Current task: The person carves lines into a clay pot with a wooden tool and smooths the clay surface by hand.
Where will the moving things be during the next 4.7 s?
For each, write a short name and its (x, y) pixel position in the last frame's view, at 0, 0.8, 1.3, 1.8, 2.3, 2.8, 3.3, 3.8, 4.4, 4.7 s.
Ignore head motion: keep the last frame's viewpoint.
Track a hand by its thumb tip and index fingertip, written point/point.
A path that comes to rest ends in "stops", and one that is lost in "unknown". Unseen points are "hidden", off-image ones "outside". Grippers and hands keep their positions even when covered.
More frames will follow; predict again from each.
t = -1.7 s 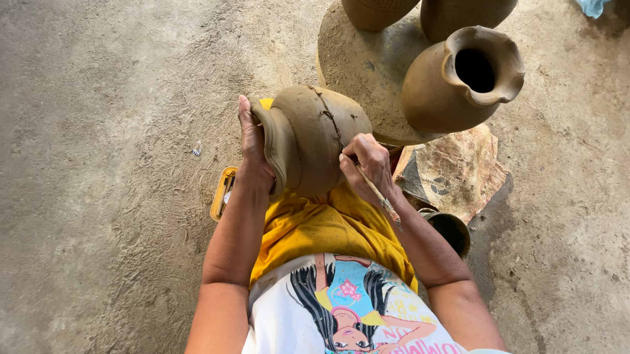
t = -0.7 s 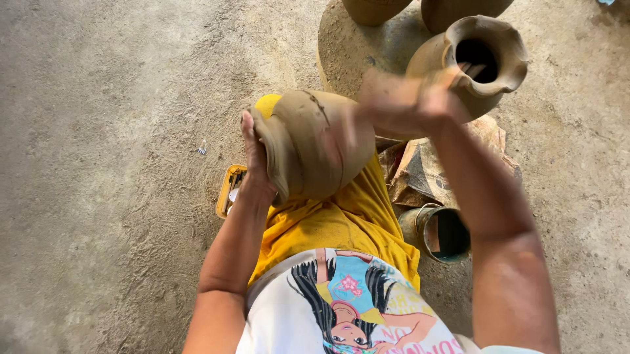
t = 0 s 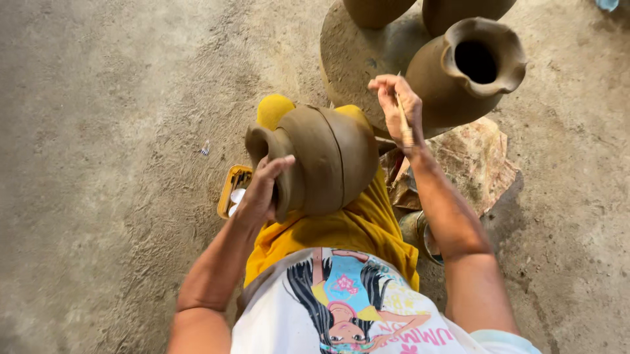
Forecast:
clay pot with wavy rim: (315, 161) (341, 159) (336, 146) (336, 146) (336, 146) (340, 148) (338, 139) (337, 141) stops
wooden carving tool: (402, 112) (404, 179) (414, 205) (418, 234) (399, 243) (405, 204) (398, 201) (396, 212) (392, 225) (391, 231)
left hand: (289, 151)/(301, 143) (334, 165)/(338, 146) (281, 182)/(273, 154) (338, 201)/(337, 189) (344, 200)/(342, 197) (339, 151)/(325, 135) (341, 154)/(327, 138) (341, 153)/(326, 136) (335, 146)/(321, 131) (333, 141)/(318, 128)
right hand: (377, 87)/(377, 74) (376, 153)/(380, 135) (407, 166)/(405, 155) (383, 217)/(387, 209) (362, 220)/(368, 213) (370, 176)/(376, 173) (363, 174)/(371, 173) (364, 180)/(371, 183) (367, 188)/(370, 192) (367, 193)/(370, 196)

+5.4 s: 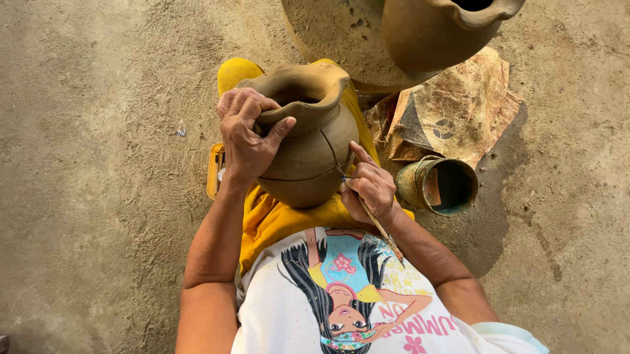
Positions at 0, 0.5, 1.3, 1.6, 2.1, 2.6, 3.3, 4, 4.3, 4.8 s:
clay pot with wavy rim: (303, 136) (308, 136) (298, 119) (295, 117) (293, 117) (292, 117) (294, 116) (297, 115) stops
wooden carving tool: (375, 220) (411, 182) (378, 153) (389, 154) (373, 152) (368, 156) (375, 180) (375, 190) (376, 194) (407, 176)
left hand: (296, 120)/(277, 110) (309, 123)/(284, 102) (279, 109)/(256, 92) (270, 117)/(259, 103) (263, 122)/(260, 107) (300, 115)/(287, 99) (296, 110)/(283, 96) (290, 103)/(278, 92) (290, 103)/(277, 93) (319, 100)/(288, 83)
right hand: (346, 179)/(352, 186) (371, 154)/(374, 162) (349, 105)/(355, 107) (345, 125)/(351, 125) (332, 130)/(344, 128) (337, 133)/(345, 132) (345, 148)/(350, 153) (346, 151)/(351, 162) (347, 154)/(352, 165) (366, 146)/(370, 152)

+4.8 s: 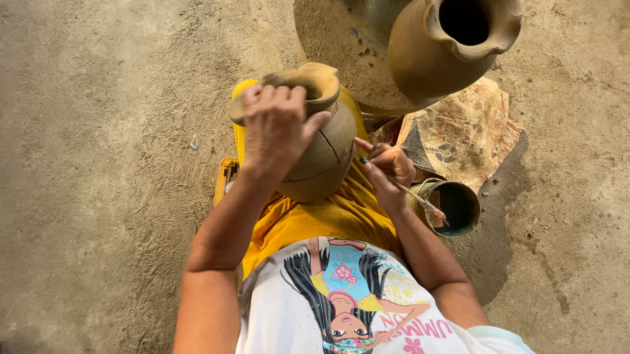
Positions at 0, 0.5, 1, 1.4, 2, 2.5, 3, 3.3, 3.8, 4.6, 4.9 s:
wooden carving tool: (406, 191) (424, 177) (378, 176) (372, 179) (366, 178) (370, 177) (370, 179) (372, 187) (371, 206) (370, 214) (370, 213)
left hand: (324, 119)/(297, 104) (317, 127)/(305, 109) (295, 140)/(287, 119) (291, 129)/(289, 119) (329, 128)/(314, 108) (308, 111)/(307, 111) (327, 127)/(311, 116) (327, 125)/(310, 115) (321, 121)/(305, 113) (314, 117)/(300, 108) (315, 117)/(300, 109)
right hand: (367, 162)/(370, 168) (389, 153)/(394, 153) (344, 149)/(350, 152) (337, 150)/(346, 151) (338, 150)/(348, 151) (340, 150)/(349, 151) (342, 151)/(352, 152) (345, 156)/(355, 159) (348, 167)/(353, 176) (350, 172)/(354, 184) (349, 173)/(353, 184)

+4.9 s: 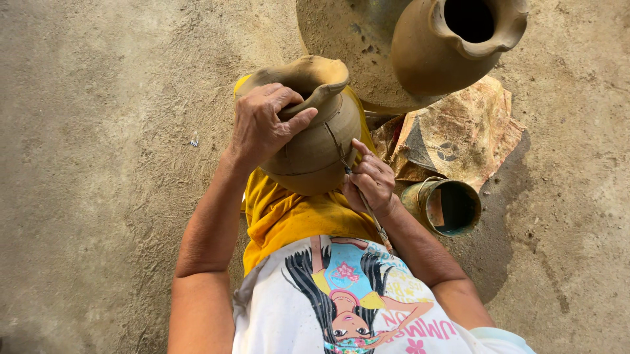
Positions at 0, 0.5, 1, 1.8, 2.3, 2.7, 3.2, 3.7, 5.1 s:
wooden carving tool: (369, 209) (405, 195) (410, 193) (376, 156) (368, 150) (368, 152) (361, 155) (362, 169) (362, 194)
left hand: (315, 112)/(300, 104) (339, 103)/(326, 83) (313, 133)/(322, 111) (304, 105)/(294, 92) (303, 110)/(287, 94) (288, 87)/(292, 82) (331, 106)/(314, 90) (329, 104)/(313, 82) (323, 96)/(305, 65)
right hand: (348, 169)/(353, 181) (378, 163)/(382, 170) (375, 157)/(381, 162) (338, 129)/(349, 133) (333, 130)/(343, 130) (333, 132)/(341, 130) (332, 135)/(341, 131) (336, 142)/(347, 142) (342, 152)/(348, 167)

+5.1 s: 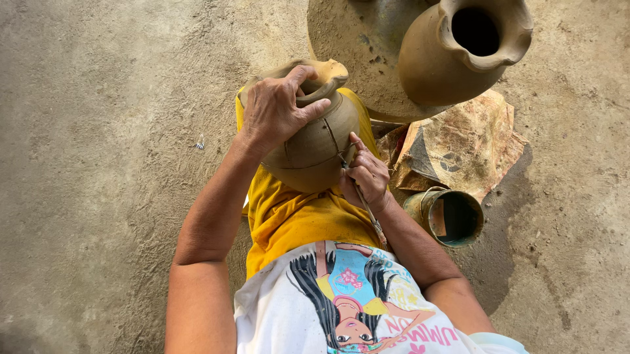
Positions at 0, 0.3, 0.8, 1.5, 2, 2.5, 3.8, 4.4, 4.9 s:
wooden carving tool: (365, 204) (366, 203) (421, 192) (376, 175) (372, 168) (367, 168) (367, 197) (367, 202) (391, 199)
left hand: (329, 106)/(313, 75) (330, 100)/(314, 78) (320, 114)/(314, 95) (325, 107)/(318, 105) (325, 108)/(317, 105) (339, 113)/(319, 107) (334, 94)/(318, 90) (333, 96)/(316, 90) (346, 108)/(320, 83)
right hand: (346, 161)/(352, 176) (349, 163)/(354, 177) (392, 156)/(399, 163) (344, 145)/(353, 146) (339, 141)/(350, 141) (339, 144)/(347, 141) (345, 158)/(351, 166) (348, 161)/(352, 172) (363, 162)/(365, 169)

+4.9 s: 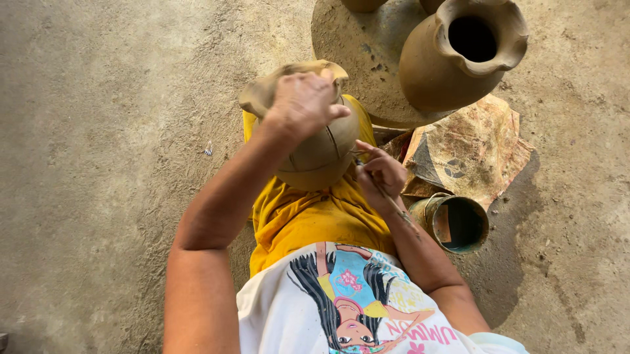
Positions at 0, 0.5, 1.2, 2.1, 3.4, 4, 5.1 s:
wooden carving tool: (390, 199) (412, 195) (364, 186) (359, 184) (359, 199) (359, 207) (411, 185)
left hand: (345, 112)/(320, 89) (314, 118)/(320, 90) (325, 117)/(318, 109) (337, 110)/(324, 112) (337, 98)/(326, 97) (334, 90)/(322, 91) (328, 109)/(346, 66)
right hand: (362, 162)/(364, 170) (381, 157)/(387, 163) (338, 152)/(345, 155) (335, 152)/(342, 154) (344, 159)/(346, 168) (344, 166)/(350, 177) (380, 155)/(387, 160)

